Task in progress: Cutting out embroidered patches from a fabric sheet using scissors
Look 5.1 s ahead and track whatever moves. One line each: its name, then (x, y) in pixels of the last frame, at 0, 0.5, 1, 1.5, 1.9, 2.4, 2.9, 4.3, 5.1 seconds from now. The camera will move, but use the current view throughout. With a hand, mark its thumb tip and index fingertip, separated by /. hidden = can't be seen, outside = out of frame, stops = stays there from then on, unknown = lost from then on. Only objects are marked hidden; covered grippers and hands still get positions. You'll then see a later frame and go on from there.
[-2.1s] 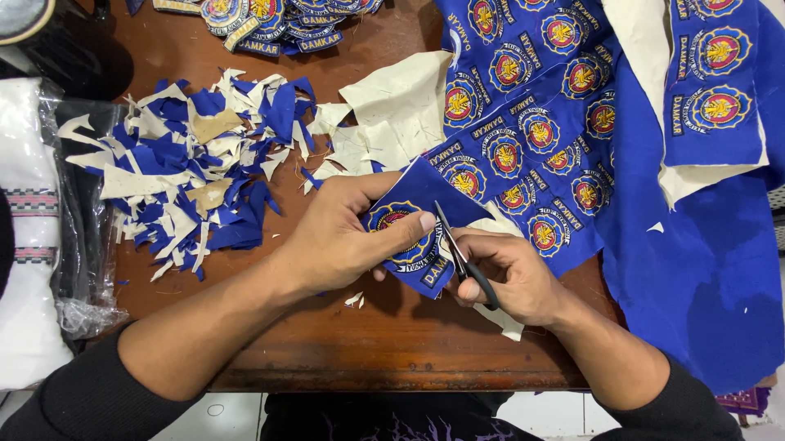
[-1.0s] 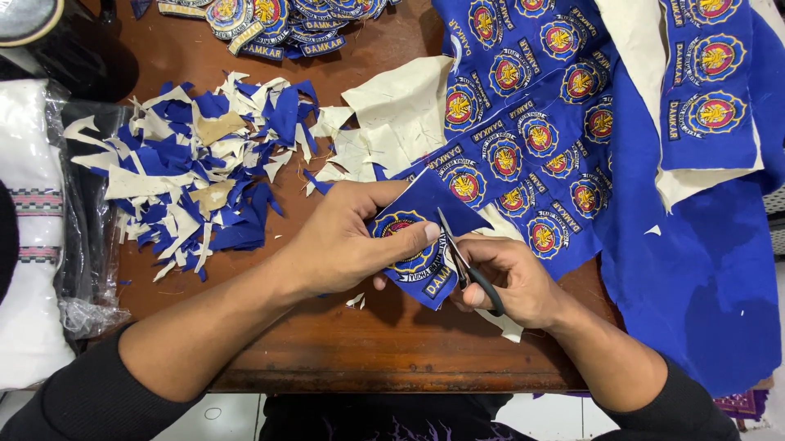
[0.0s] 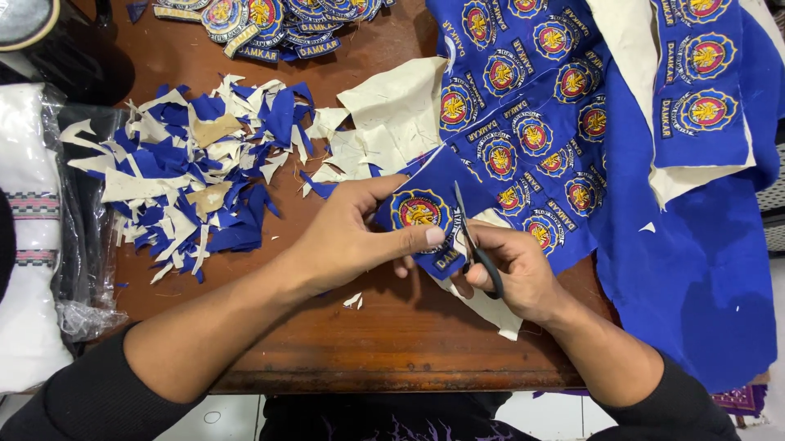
black-handled scissors: (473, 246) (473, 241) (459, 251) (462, 256) (461, 258) (461, 261) (467, 277) (480, 249) (512, 215)
blue fabric piece with one embroidered patch: (432, 211) (426, 206) (418, 221) (423, 234) (421, 241) (425, 252) (427, 269) (424, 286) (428, 206)
left hand: (439, 235)/(440, 218) (430, 215)/(427, 204) (428, 208)/(429, 216) (430, 219)/(427, 232) (434, 224)/(422, 244) (437, 232)/(425, 252) (445, 252)/(437, 265) (449, 271)/(436, 269) (440, 227)/(437, 200)
right hand: (468, 271)/(459, 276) (466, 267)/(455, 273) (448, 275)/(455, 280) (452, 282)/(458, 281) (450, 286)/(453, 281) (448, 291)/(446, 278) (452, 299)/(446, 282) (451, 270)/(455, 259) (478, 228)/(487, 226)

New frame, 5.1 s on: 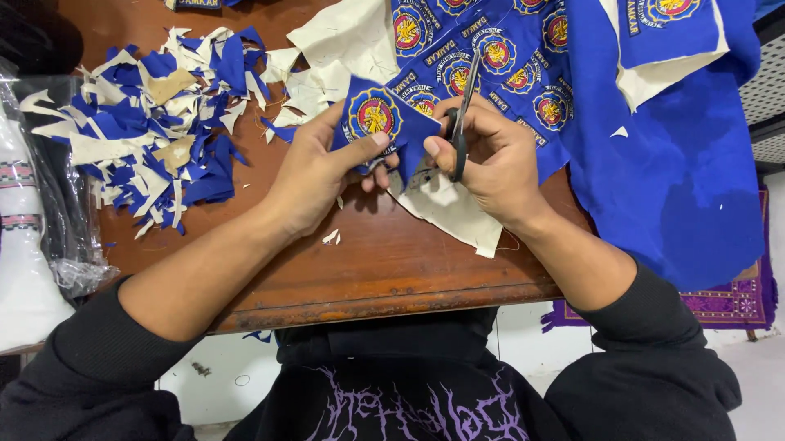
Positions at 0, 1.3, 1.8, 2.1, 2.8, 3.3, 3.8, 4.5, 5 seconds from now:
black-handled scissors: (461, 120) (425, 139) (400, 155) (413, 169) (424, 160) (424, 156) (420, 155) (421, 151) (415, 157)
blue fabric piece with one embroidered patch: (378, 123) (358, 95) (350, 85) (331, 65) (354, 85) (358, 85) (350, 96) (362, 134) (353, 137)
left hand: (390, 141)/(389, 118) (353, 107)/(355, 101) (345, 110)/(340, 87) (339, 100)/(331, 79) (348, 110)/(316, 51) (360, 120)/(323, 51) (350, 112)/(304, 98) (379, 140)/(358, 148) (367, 127)/(364, 136)
right hand: (430, 138)/(440, 137) (424, 174)/(415, 149) (412, 186)/(402, 140) (421, 199)/(405, 160) (432, 182)/(419, 152) (443, 174)/(422, 152) (441, 172)/(418, 150) (429, 178)/(412, 137) (423, 191)/(410, 144)

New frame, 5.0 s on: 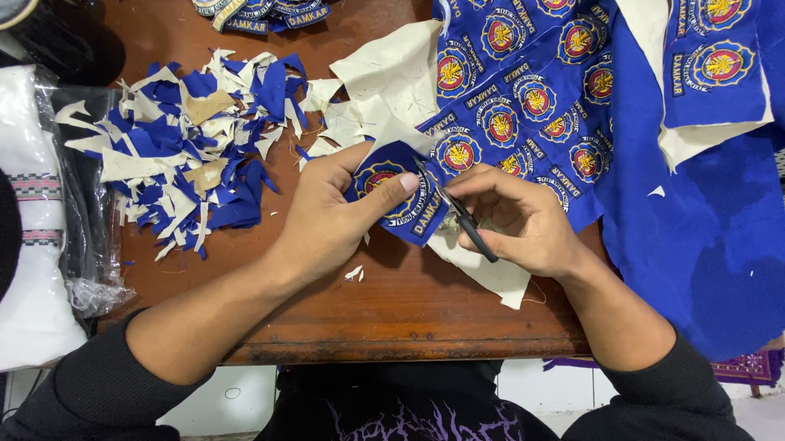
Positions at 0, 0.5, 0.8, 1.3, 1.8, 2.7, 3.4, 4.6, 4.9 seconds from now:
left hand: (415, 180)/(409, 186) (404, 171)/(387, 203) (407, 175)/(398, 203) (407, 176)/(391, 207) (406, 179)/(381, 214) (407, 177)/(400, 202) (404, 179)/(394, 205) (404, 177)/(386, 208) (404, 177)/(386, 206)
right hand: (460, 244)/(450, 194) (457, 232)/(447, 191) (453, 235)/(447, 193) (453, 231)/(448, 192) (458, 246)/(454, 208) (461, 244)/(452, 213) (453, 244)/(450, 212) (453, 243)/(455, 216) (451, 242)/(456, 216)

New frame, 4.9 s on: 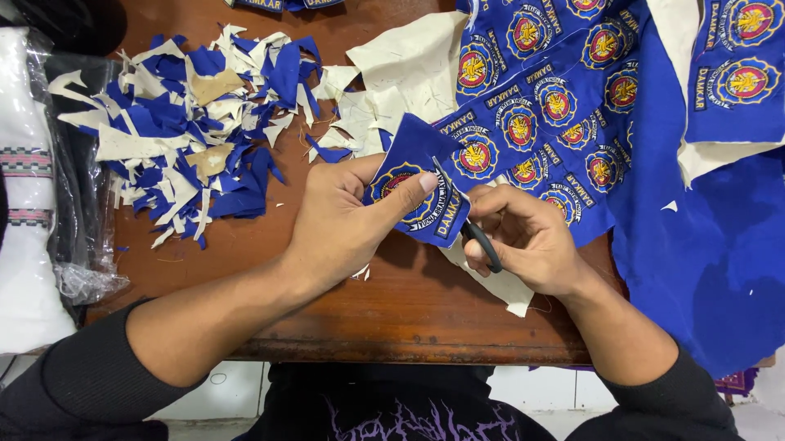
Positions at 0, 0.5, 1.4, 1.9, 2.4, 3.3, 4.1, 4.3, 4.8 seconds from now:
black-handled scissors: (465, 219) (467, 209) (464, 207) (512, 182) (489, 218) (511, 185) (483, 236) (482, 235) (484, 230)
blue fabric piece with one embroidered patch: (415, 184) (417, 189) (418, 190) (424, 201) (437, 246) (452, 153) (427, 127) (437, 136) (443, 146)
left hand: (430, 180)/(409, 209) (431, 186)/(418, 211) (431, 188)/(416, 215) (440, 201)/(441, 203) (454, 245)/(460, 221) (439, 185)/(435, 180) (418, 167)/(410, 154) (425, 176)/(415, 166) (427, 181)/(411, 181)
right hand: (469, 250)/(476, 223) (473, 240)/(476, 197) (466, 231)/(471, 193) (500, 203)/(518, 171) (469, 232)/(486, 183) (491, 196)/(519, 162) (478, 265)/(470, 223) (478, 265)/(468, 223) (481, 262)/(472, 217)

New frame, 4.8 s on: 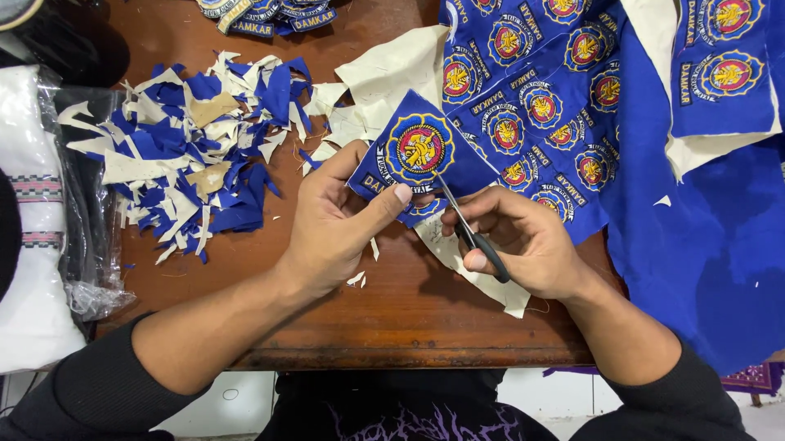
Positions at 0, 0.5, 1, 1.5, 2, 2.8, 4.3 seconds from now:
black-handled scissors: (470, 232) (464, 232) (453, 228) (464, 234) (460, 233) (472, 238) (469, 238)
blue fabric piece with one embroidered patch: (420, 153) (420, 155) (426, 148) (437, 158) (437, 160) (441, 167) (440, 167)
left hand: (407, 188)/(392, 188) (418, 193)/(417, 199) (413, 184)/(415, 184) (421, 195)/(421, 191) (422, 191)/(419, 196) (430, 196)/(429, 203) (429, 198)/(426, 205)
right hand: (468, 264)/(458, 220) (461, 265)/(457, 220) (451, 254)/(435, 205) (462, 263)/(440, 204) (453, 257)/(442, 204) (469, 253)/(444, 208) (462, 257)/(447, 216)

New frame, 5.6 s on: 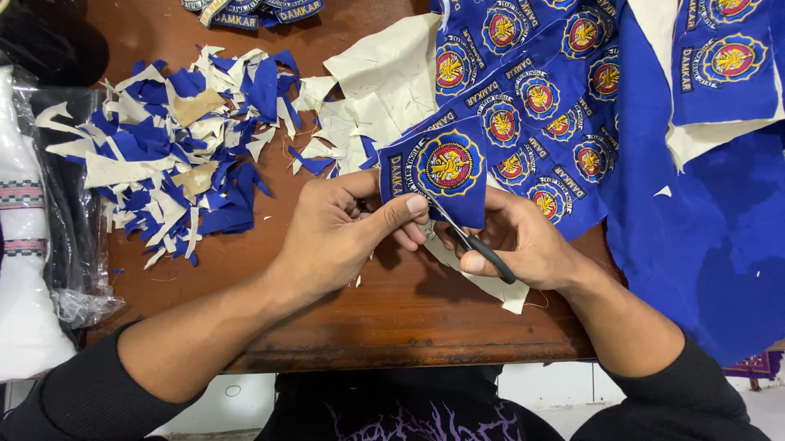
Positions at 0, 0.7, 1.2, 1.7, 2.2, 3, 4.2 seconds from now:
blue fabric piece with one embroidered patch: (437, 169) (438, 171) (438, 171) (442, 179) (441, 176) (436, 174) (425, 181)
left hand: (426, 197)/(423, 211) (430, 203)/(427, 215) (428, 202)/(425, 216) (431, 211)/(428, 222) (434, 207)/(430, 216) (413, 195)/(415, 196) (419, 209)/(421, 212)
right hand: (460, 258)/(453, 224) (460, 255)/(455, 222) (456, 260)/(451, 224) (459, 257)/(444, 217) (457, 262)/(438, 213) (449, 268)/(437, 209) (468, 266)/(462, 233)

